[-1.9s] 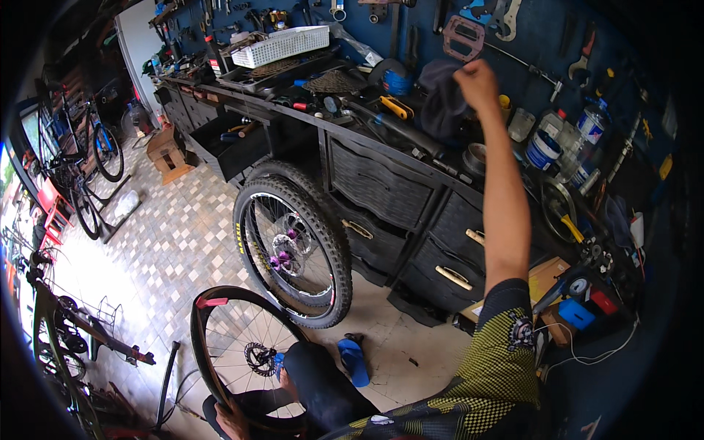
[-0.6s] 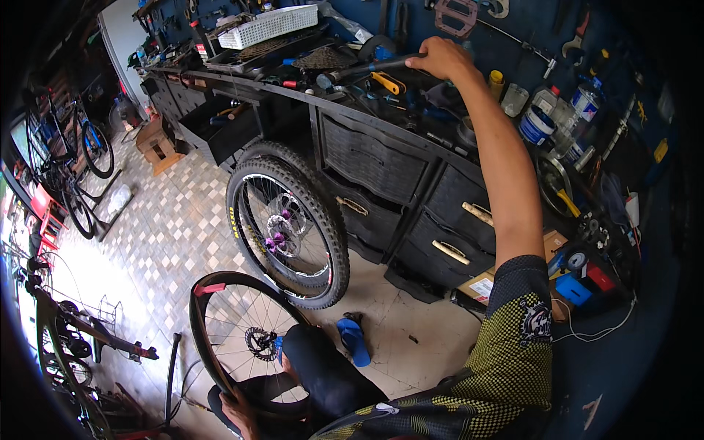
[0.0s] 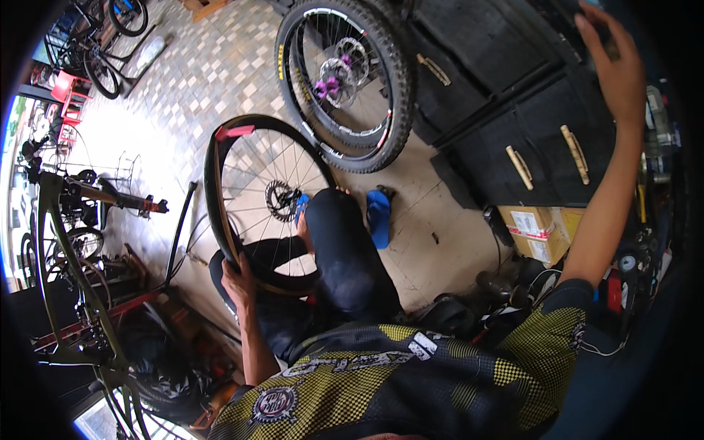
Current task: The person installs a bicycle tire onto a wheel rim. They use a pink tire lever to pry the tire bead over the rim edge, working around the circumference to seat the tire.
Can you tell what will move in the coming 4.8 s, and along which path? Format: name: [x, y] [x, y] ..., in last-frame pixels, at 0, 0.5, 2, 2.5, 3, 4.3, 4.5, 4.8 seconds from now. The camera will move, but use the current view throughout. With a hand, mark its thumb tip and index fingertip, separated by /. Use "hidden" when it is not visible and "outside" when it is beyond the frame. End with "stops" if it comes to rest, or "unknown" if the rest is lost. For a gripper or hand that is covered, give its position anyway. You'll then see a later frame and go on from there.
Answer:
right hand: [578, 25]/[582, 10] [473, 203]/[474, 198] [434, 245]/[431, 243] [504, 186]/[506, 175] [590, 117]/[603, 118] outside outside [570, 19]/[583, 20]

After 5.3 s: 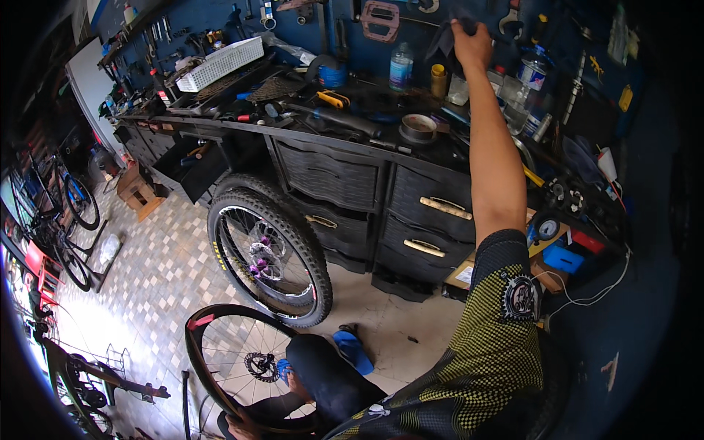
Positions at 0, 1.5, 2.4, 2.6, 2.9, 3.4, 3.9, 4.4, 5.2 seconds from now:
bicycle wheel with tan-wall tire: [253, 367] [249, 373] [239, 374] stops
right hand: [451, 20]/[472, 24] [343, 190]/[339, 171] [238, 385]/[246, 399] [240, 388]/[249, 400] [243, 395]/[254, 399] [236, 399]/[245, 399] [231, 400]/[245, 400] [238, 402]/[240, 400] [241, 406]/[248, 402]

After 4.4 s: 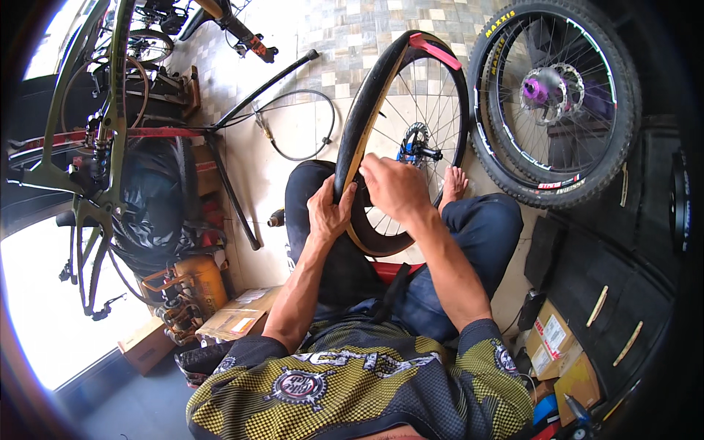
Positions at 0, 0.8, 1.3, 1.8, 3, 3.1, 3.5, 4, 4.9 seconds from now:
bicycle wheel with tan-wall tire: [404, 144] [405, 143] [405, 141] [403, 144] [390, 150] [388, 151] [388, 143] [381, 132] [379, 137]
left hand: [354, 184]/[345, 173] [353, 186]/[342, 173] [352, 187]/[342, 173] [351, 184]/[341, 174] [361, 179]/[351, 171] [362, 178]/[353, 172] [369, 183]/[356, 170] [366, 188]/[350, 172] [360, 178]/[349, 171]

